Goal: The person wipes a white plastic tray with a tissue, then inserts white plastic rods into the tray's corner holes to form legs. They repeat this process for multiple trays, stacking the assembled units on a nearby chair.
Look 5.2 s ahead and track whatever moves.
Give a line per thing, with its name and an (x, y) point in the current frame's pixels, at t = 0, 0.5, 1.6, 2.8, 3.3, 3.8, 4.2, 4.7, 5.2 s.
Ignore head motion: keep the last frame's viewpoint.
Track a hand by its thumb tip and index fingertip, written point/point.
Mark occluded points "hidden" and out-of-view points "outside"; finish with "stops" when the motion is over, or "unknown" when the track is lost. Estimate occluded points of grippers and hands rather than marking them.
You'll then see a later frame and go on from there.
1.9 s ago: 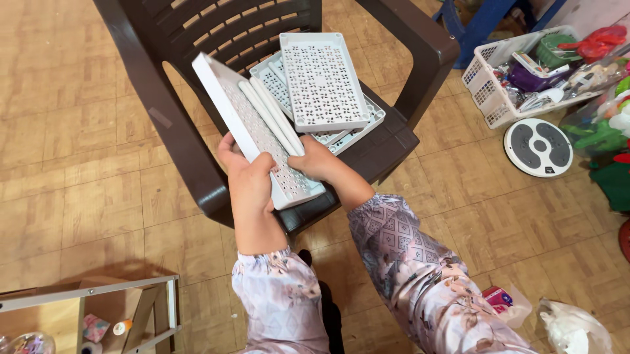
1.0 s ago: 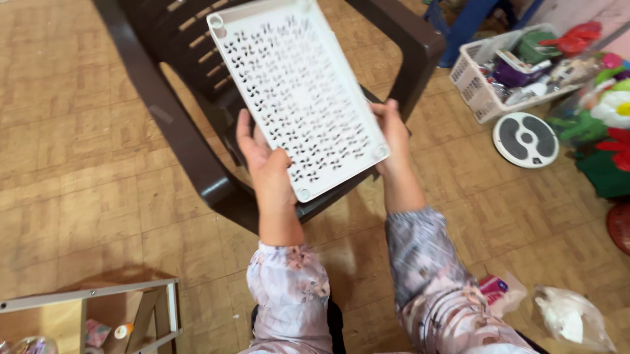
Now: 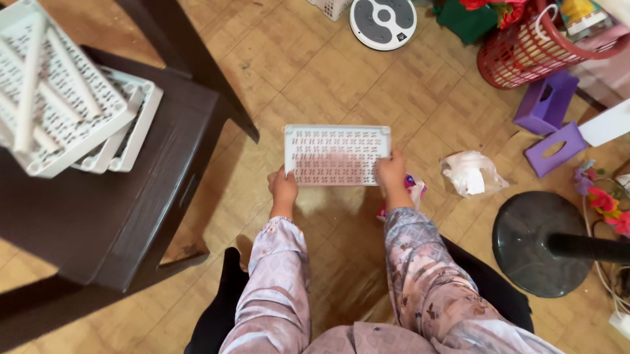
white perforated plastic tray: (338, 155) (332, 157) (296, 178) stops
white plastic rod: hidden hidden hidden hidden hidden outside (210, 105) (305, 125) (290, 135)
left hand: (292, 170)/(288, 161) (293, 170)/(292, 163) (100, 136)/(102, 115) (39, 218)/(55, 208) (46, 207)/(61, 203) (54, 202)/(63, 199) (57, 191)/(52, 190) (199, 164)/(169, 123) (201, 162)/(169, 119)
right hand: (385, 156)/(388, 142) (369, 160)/(374, 144) (378, 48)/(369, 39) (64, 169)/(87, 155) (54, 190)/(61, 158) (70, 164)/(64, 157) (266, 77)/(265, 76) (318, 113)/(322, 113) (298, 125)/(301, 121)

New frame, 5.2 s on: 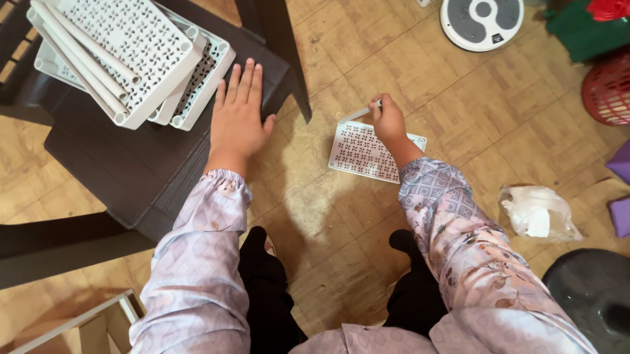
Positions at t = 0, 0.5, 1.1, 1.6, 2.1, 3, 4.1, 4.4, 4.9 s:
white plastic rod: (359, 113) (344, 112) stops
white plastic rod: (93, 43) (93, 43) (93, 43) (93, 43) (106, 47) (437, 105) (450, 137) (437, 139) (439, 136)
left hand: (272, 118)/(255, 65) (272, 117)/(256, 65) (273, 122)/(257, 68) (278, 108)/(264, 73) (284, 105)/(274, 75) (273, 119)/(259, 71) unknown
right hand: (372, 104)/(375, 101) (347, 102)/(353, 100) (341, 102)/(353, 92) (160, 84)/(155, 73) (149, 72)/(157, 61) (468, 87)/(471, 89) (463, 126)/(467, 124) (443, 131)/(446, 128) (451, 123)/(453, 122)

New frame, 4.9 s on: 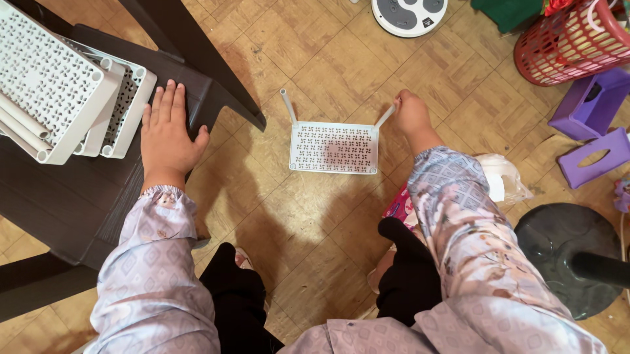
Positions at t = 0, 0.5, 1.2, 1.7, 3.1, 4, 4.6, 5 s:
white perforated plastic tray: (334, 148) (343, 146) (334, 154) (338, 156) (339, 159) (307, 164) stops
white plastic rod: (288, 106) (288, 106) (275, 132) (273, 131) (266, 205) (158, 137) (61, 78) (61, 78)
white plastic rod: (386, 115) (398, 106) (386, 103) (387, 115) (381, 123) stops
left hand: (204, 129)/(178, 86) (208, 130)/(180, 86) (277, 128)/(269, 123) (281, 128)/(279, 129) (309, 192)/(312, 181) (137, 113)/(143, 98) (50, 150)/(27, 141) (53, 142)/(40, 132)
right hand: (396, 100)/(398, 99) (398, 100)/(405, 103) (387, 98)/(396, 102) (389, 108)/(394, 107) (393, 95)/(393, 114) (303, 109)/(301, 98) (36, 124)/(19, 103) (56, 143)/(64, 132)

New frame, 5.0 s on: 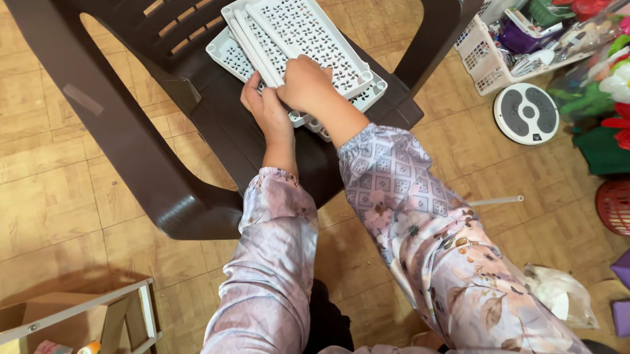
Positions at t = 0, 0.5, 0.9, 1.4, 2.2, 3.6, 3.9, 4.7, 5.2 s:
white plastic rod: (258, 47) (321, 48) (519, 149) (430, 178) (415, 174) hidden hidden (421, 174) (421, 174)
white plastic rod: (250, 53) (250, 53) (250, 53) (250, 53) (250, 53) (272, 52) (347, 49) (429, 244) (457, 215)
left hand: (267, 87)/(257, 74) (271, 86)/(259, 75) (272, 84)/(267, 74) (274, 82)/(272, 73) (271, 82)/(271, 74) (279, 90)/(275, 75) (281, 83)/(277, 73) (404, 154)/(416, 113) (401, 152)/(408, 113)
right hand: (280, 90)/(287, 84) (319, 90)/(317, 72) (467, 143)/(464, 142) (422, 173)/(420, 177) (403, 174)/(405, 175) (291, 82)/(298, 88) (364, 82)/(353, 78) (434, 227)/(432, 225) (427, 218)/(418, 217)

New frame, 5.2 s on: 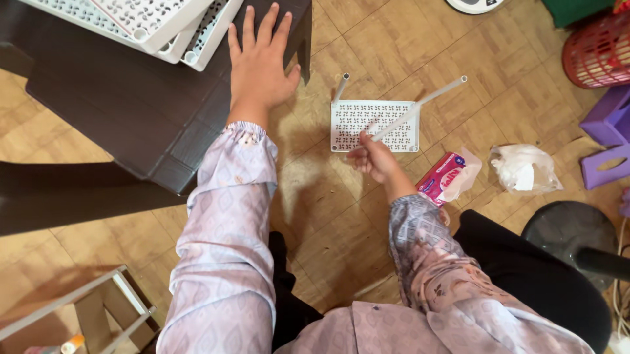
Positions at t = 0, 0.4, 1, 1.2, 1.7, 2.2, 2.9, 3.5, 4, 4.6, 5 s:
white perforated plastic tray: (375, 126) (375, 126) (375, 126) (375, 126) (375, 126) (356, 114) (346, 119) (276, 117) stops
white perforated plastic tray: (148, 15) (148, 15) (148, 15) (148, 15) (148, 15) (148, 15) (148, 15) outside outside outside outside
white plastic rod: outside outside outside outside outside outside outside outside outside outside (211, 15)
white plastic rod: (394, 126) (358, 148) (348, 148) (341, 149) (344, 145) (334, 146) (335, 136) hidden hidden (316, 153) (316, 153)
left hand: (295, 69)/(286, 14) (296, 70)/(283, 17) (301, 67)/(286, 14) (300, 68)/(285, 14) (299, 69)/(284, 16) (296, 70)/(281, 15) (293, 57)/(292, 37) outside (125, 22)/outside outside outside
right hand: (365, 137)/(357, 139) (346, 149)/(349, 149) (338, 150)/(341, 148) (333, 149)/(336, 148) (333, 140)/(339, 144) (329, 139)/(336, 151) (331, 130)/(334, 130) outside outside outside outside

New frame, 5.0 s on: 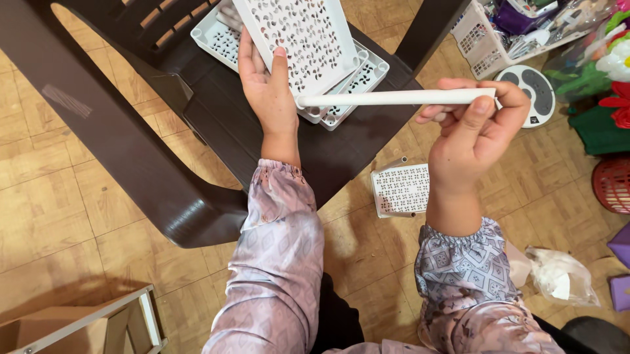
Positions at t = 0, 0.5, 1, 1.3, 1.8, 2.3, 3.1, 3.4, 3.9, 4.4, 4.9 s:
white perforated plastic tray: (298, 41) (300, 36) (283, 28) (157, 26) (158, 36) (235, 40) (270, 63) (295, 64) (333, 74) stops
white plastic rod: (396, 97) (399, 97) (399, 111) (324, 38) (311, 38) (278, 56) (267, 69) (297, 112) (304, 151) (365, 140) (368, 154)
white plastic rod: hidden hidden hidden (311, 32) (300, 29) (514, 142) (420, 155) (518, 118) (474, 121) (453, 125) (444, 119)
white plastic rod: hidden hidden hidden hidden hidden hidden hidden (563, 162) (556, 157) (535, 151) (516, 133)
left hand: (280, 50)/(251, 26) (284, 53)/(248, 23) (272, 57)/(226, 32) (221, 67)/(174, 64) (218, 69)/(171, 68) (231, 63)/(200, 50) (241, 71)/(219, 50) (257, 69)/(230, 32) (288, 77)/(280, 37) (299, 82)/(290, 42) (300, 86)/(291, 41)
right hand: (486, 98)/(485, 91) (466, 93)/(470, 83) (456, 101)/(439, 108) (344, 78)/(348, 60) (318, 75)/(318, 65) (563, 111)/(561, 111) (453, 147)/(457, 144) outside/(619, 135) (583, 117)/(572, 125) (516, 121)/(524, 131) (504, 114)/(510, 128)

